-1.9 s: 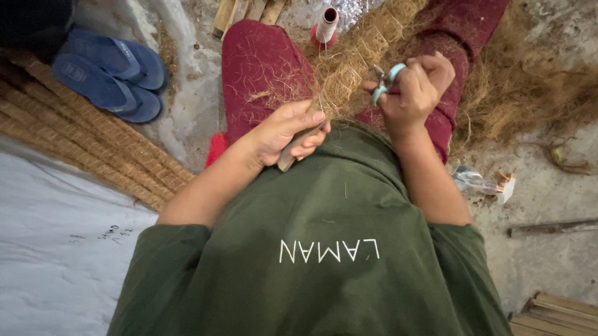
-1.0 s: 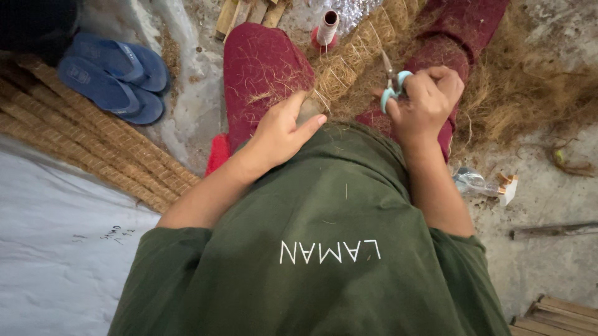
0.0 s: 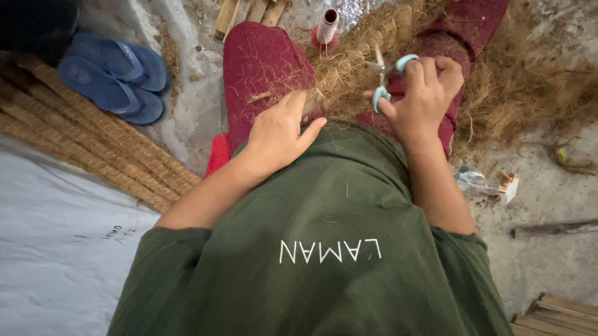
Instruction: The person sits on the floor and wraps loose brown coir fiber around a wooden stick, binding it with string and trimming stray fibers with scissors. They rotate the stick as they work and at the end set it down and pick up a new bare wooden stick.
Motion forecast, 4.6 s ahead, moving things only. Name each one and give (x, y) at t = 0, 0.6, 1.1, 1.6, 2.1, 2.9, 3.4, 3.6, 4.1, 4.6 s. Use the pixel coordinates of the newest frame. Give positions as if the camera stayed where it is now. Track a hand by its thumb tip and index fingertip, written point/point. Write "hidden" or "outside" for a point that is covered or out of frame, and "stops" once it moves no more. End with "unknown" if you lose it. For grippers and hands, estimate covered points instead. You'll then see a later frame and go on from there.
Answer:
coir-wrapped wooden stick: (353, 58) (354, 58) (355, 60) (354, 60) (344, 59) (343, 59) (377, 70) (384, 67) (334, 69) (339, 72)
scissors with light blue handles: (385, 75) (373, 84) (383, 90) (369, 93) (384, 95) (367, 99) (439, 57) (429, 74) (397, 82) (380, 88)
left hand: (322, 122)/(306, 102) (324, 122)/(309, 105) (328, 123)/(309, 105) (326, 124)/(316, 100) (322, 116)/(318, 108) (320, 112)/(316, 109) (309, 131)/(304, 117) (308, 108)/(297, 85) (321, 101)/(317, 89) (324, 103)/(316, 95)
right hand: (365, 92)/(407, 76) (357, 101)/(398, 74) (365, 97)/(399, 89) (357, 104)/(393, 84) (366, 104)/(401, 88) (355, 105)/(384, 101) (407, 53)/(417, 34) (392, 70)/(397, 55) (372, 106)/(379, 70) (354, 102)/(397, 70)

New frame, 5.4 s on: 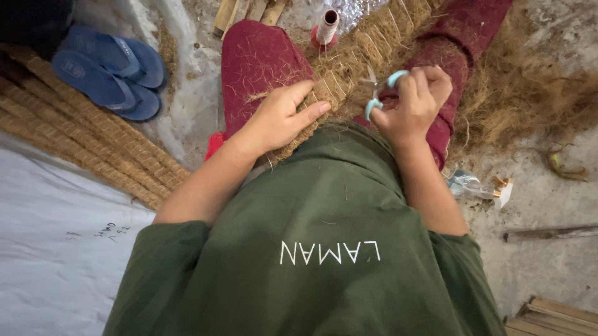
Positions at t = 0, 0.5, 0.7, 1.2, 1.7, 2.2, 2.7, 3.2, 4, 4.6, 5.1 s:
scissors with light blue handles: (379, 89) (391, 91) (379, 93) (380, 97) (367, 93) (378, 93) (377, 92) (373, 94) (352, 100) (359, 101) (369, 98)
left hand: (327, 108)/(322, 96) (325, 108)/(323, 103) (324, 114)/(315, 97) (327, 116)/(313, 90) (326, 121)/(317, 93) (318, 117)/(318, 73) (316, 115)/(308, 59) (317, 120)/(313, 64) (316, 119)/(309, 58) (316, 116)/(302, 55) (317, 115)/(301, 53)
right hand: (367, 96)/(397, 90) (374, 100)/(408, 77) (374, 111)/(403, 82) (375, 104)/(395, 100) (361, 107)/(390, 91) (367, 115)/(400, 90) (368, 109)/(402, 85) (369, 106)/(394, 94) (344, 118)/(379, 98) (350, 122)/(380, 104) (359, 113)/(386, 100)

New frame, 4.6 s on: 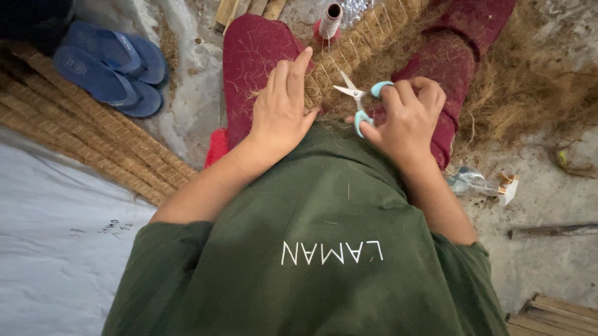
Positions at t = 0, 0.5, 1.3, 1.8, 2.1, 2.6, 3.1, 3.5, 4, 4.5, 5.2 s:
scissors with light blue handles: (362, 97) (372, 94) (355, 104) (348, 103) (349, 108) (348, 105) (350, 108) (368, 112) (349, 118) (343, 121) (380, 96)
left hand: (318, 112)/(304, 50) (319, 111)/(303, 48) (322, 110)/(307, 44) (321, 110)/(311, 45) (321, 111)/(309, 44) (322, 113)/(311, 43) (323, 112)/(312, 45) (324, 110)/(312, 48) (323, 109)/(310, 47) (323, 111)/(314, 52) (320, 113)/(310, 76)
right hand: (352, 118)/(384, 99) (362, 109)/(389, 96) (346, 121)/(379, 94) (348, 116)/(369, 109) (343, 130)/(373, 103) (345, 123)/(373, 100) (349, 126)/(371, 112) (354, 131)/(375, 120) (344, 144)/(361, 109) (347, 141)/(362, 121) (365, 114)/(392, 101)

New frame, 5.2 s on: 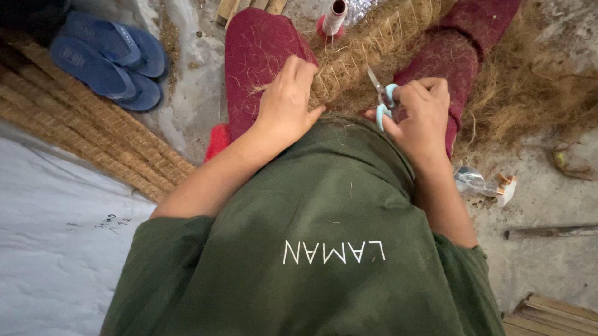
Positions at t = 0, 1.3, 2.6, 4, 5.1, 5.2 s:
coir-wrapped wooden stick: (348, 65) (354, 63) (360, 74) (352, 70) (334, 73) (333, 73)
scissors with light blue handles: (382, 94) (391, 86) (397, 85) stops
left hand: (322, 110)/(313, 72) (322, 105)/(315, 76) (323, 108)/(322, 88) (324, 116)/(326, 82) (314, 97)/(324, 104) (310, 98)/(319, 106)
right hand: (367, 112)/(395, 100) (379, 101)/(408, 96) (392, 91)/(422, 82) (377, 98)/(415, 87) (371, 102)/(415, 78) (368, 103)/(412, 78)

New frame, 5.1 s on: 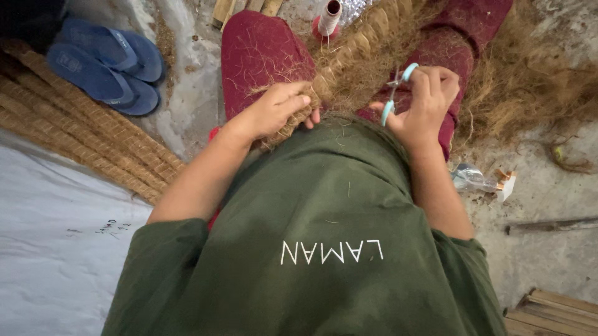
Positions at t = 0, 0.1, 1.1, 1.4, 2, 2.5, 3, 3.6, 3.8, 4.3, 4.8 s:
scissors with light blue handles: (395, 87) (393, 88) (387, 85) (380, 83) (377, 86) (382, 92) (370, 91) (359, 97) (349, 101) (365, 97) (362, 96)
left hand: (312, 97)/(322, 104) (308, 98)/(317, 106) (319, 102)/(324, 108) (319, 103)/(325, 110) (319, 100)/(326, 107) (318, 98)/(327, 104) (316, 94)/(328, 105) (321, 102)/(325, 99) (324, 104)/(319, 103) (321, 104)/(313, 80) (320, 105)/(312, 81)
right hand: (368, 101)/(411, 75) (365, 102)/(409, 76) (367, 98)/(409, 76) (370, 93)/(401, 83) (366, 96)/(399, 81) (368, 93)/(400, 88) (364, 90)/(390, 88) (351, 118)/(378, 90) (342, 123)/(370, 94) (361, 109)/(381, 101) (360, 106)/(377, 102)

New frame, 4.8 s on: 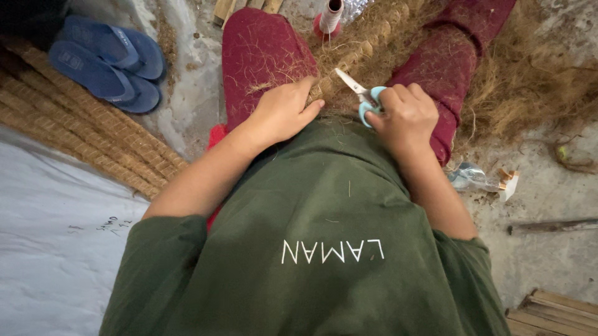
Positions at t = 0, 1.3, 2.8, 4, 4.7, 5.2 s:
coir-wrapped wooden stick: (340, 71) (323, 76) (311, 77) (314, 77) (308, 79) (319, 84)
scissors with light blue handles: (363, 94) (349, 101) (343, 101) (344, 102) (353, 90) (350, 89)
left hand: (321, 103)/(313, 79) (314, 90)/(329, 86) (302, 72)/(321, 93) (306, 73)/(324, 89) (302, 79)/(311, 100) (309, 85)/(313, 114)
right hand: (361, 104)/(379, 100) (350, 114)/(369, 100) (331, 123)/(361, 95) (337, 116)/(363, 103) (336, 102)/(372, 77) (359, 93)/(372, 87)

